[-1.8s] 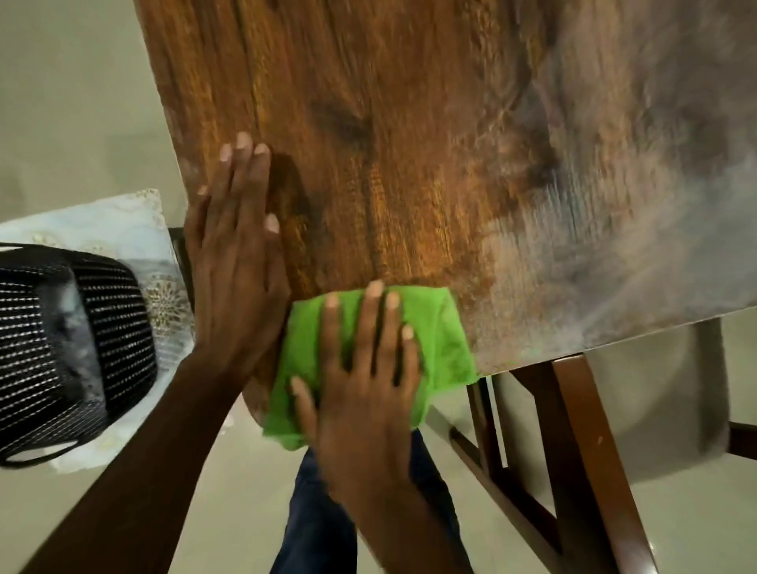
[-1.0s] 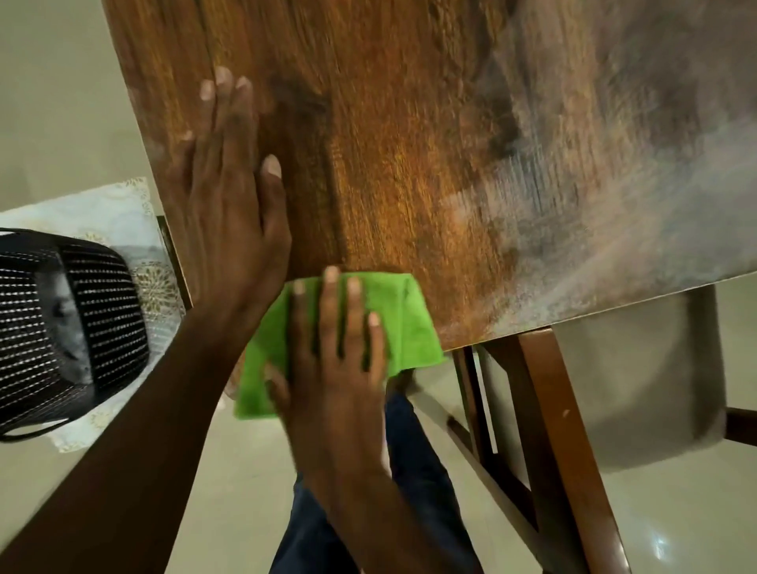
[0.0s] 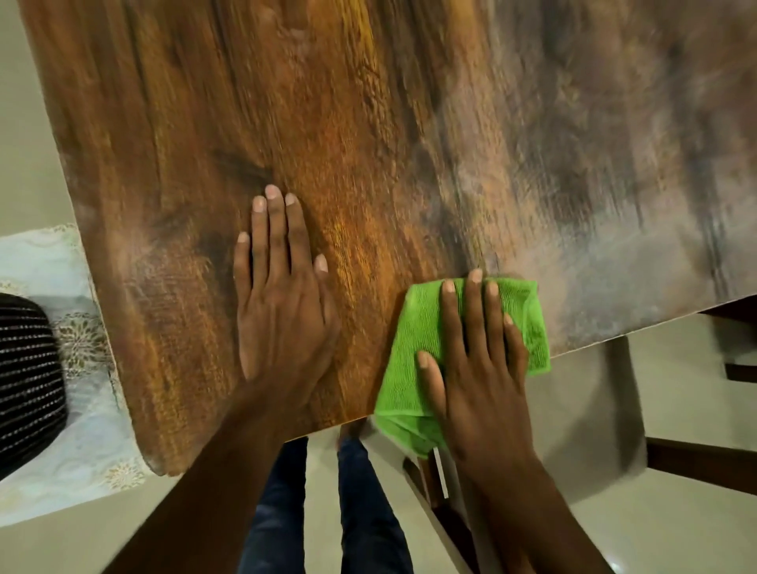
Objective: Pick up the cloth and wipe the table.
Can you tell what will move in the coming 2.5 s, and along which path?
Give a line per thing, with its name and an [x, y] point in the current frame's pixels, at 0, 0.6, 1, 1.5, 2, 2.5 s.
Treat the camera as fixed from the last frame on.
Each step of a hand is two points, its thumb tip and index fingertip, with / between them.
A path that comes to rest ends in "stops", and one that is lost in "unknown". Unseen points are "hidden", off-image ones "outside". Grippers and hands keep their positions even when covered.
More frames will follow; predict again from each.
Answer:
green cloth: [459, 353] [420, 323] [501, 325] [458, 177] [462, 199] [491, 310]
right hand: [428, 347]/[457, 286] [349, 330]/[408, 260] [448, 325]/[503, 262] [408, 166]/[434, 105] [410, 188]/[430, 124] [443, 302]/[476, 245]

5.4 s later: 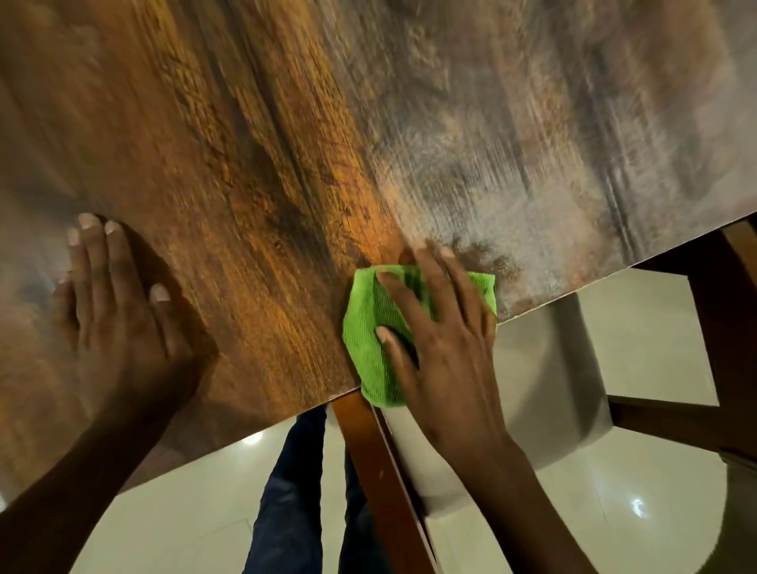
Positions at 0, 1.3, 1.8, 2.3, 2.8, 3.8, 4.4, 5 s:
green cloth: [414, 325] [356, 47] outside outside [431, 263] [460, 181] [483, 124] [492, 102]
left hand: [152, 287]/[101, 231] [244, 174]/[198, 108] unknown
right hand: [388, 320]/[391, 269] [302, 39]/outside outside outside [383, 263]/[400, 197] [418, 176]/[440, 109] [442, 111]/[462, 43] [450, 94]/[469, 26]

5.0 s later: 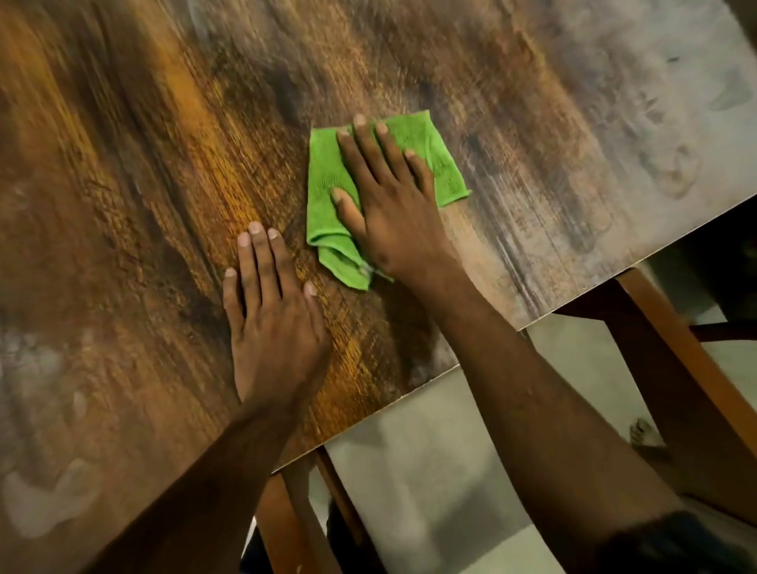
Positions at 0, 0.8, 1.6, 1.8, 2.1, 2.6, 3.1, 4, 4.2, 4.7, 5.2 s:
green cloth: [381, 189] [406, 185] [522, 259] [408, 342] [470, 300] [275, 144] [478, 221] [507, 247] [519, 261] [530, 251] [528, 245]
left hand: [302, 284]/[262, 231] [302, 282]/[264, 229] [301, 282]/[265, 230] [302, 285]/[266, 231] [303, 283]/[268, 231] [306, 282]/[268, 235] [307, 285]/[272, 233] [300, 287]/[268, 233] [305, 283]/[270, 232] [305, 287]/[272, 240] [337, 547]/[350, 391]
right hand: [339, 187]/[351, 132] [367, 183]/[384, 131] [488, 253]/[524, 206] [362, 346]/[404, 284] [435, 305]/[446, 246] [231, 157]/[234, 92] [444, 222]/[451, 164] [477, 243]/[498, 187] [492, 256]/[508, 199] [495, 240]/[521, 183] outside

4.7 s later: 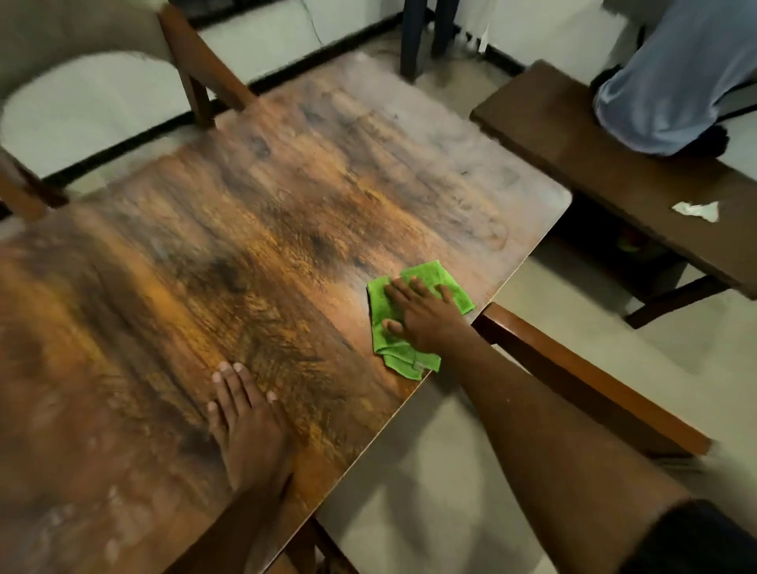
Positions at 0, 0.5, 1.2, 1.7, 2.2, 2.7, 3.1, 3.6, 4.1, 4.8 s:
left hand: [266, 396]/[236, 371] [285, 516]/[279, 435] outside/[658, 543] outside outside outside outside outside outside/[727, 254] [618, 325]/[567, 321]
right hand: [385, 319]/[390, 278] outside/[615, 501] outside outside outside outside outside outside outside [617, 232]/[578, 222]

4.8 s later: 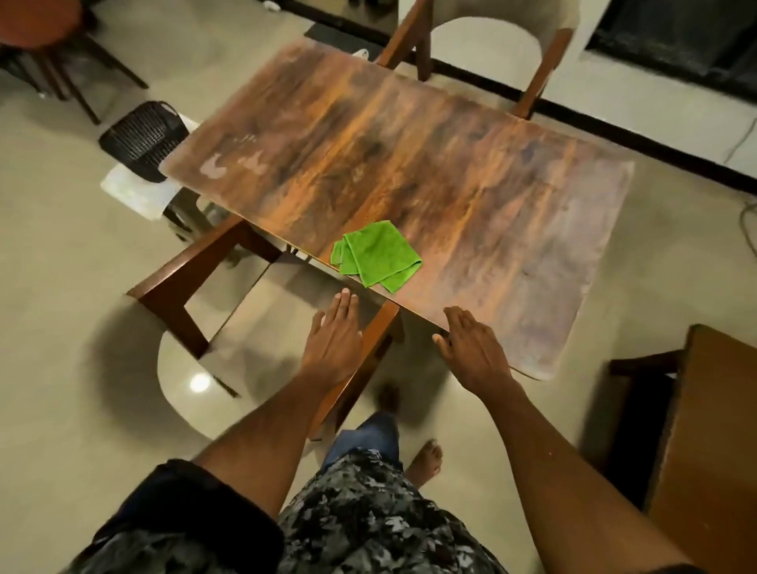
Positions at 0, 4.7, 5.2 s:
green cloth: [377, 256] [483, 306] [489, 319]
right hand: [438, 333]/[447, 313] [477, 295]/[502, 282] [480, 312]/[503, 296]

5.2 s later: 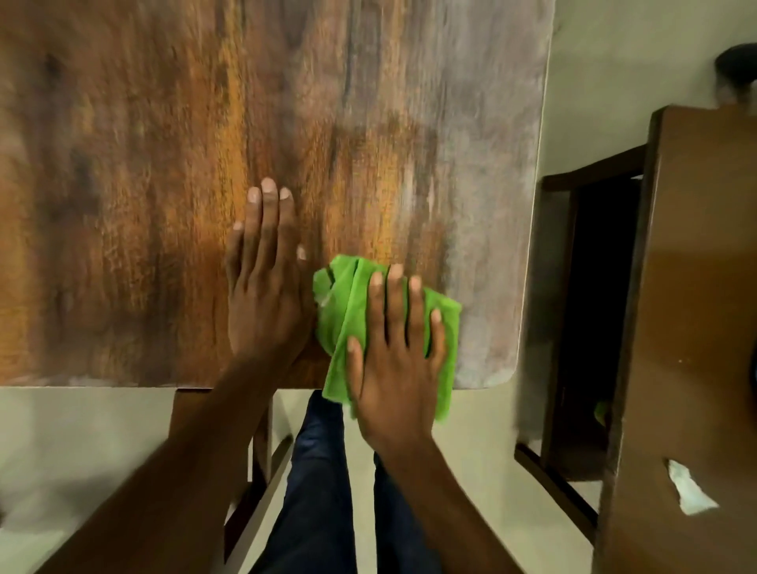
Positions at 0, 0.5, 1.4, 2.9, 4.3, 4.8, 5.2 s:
green cloth: [384, 331] [444, 170] [484, 158] [452, 265] [460, 261] [294, 170] [430, 171]
left hand: [290, 244]/[275, 188] [295, 244]/[276, 189] [294, 244]/[278, 189] [292, 247]/[274, 192] [331, 259]/[269, 244] [333, 266]/[276, 250] [334, 266]/[276, 249]
right hand: [362, 328]/[393, 274] [439, 158]/[466, 104] [485, 150]/[523, 100] [445, 277]/[472, 224] [462, 261]/[431, 215] [286, 158]/[235, 114] [432, 161]/[373, 130]

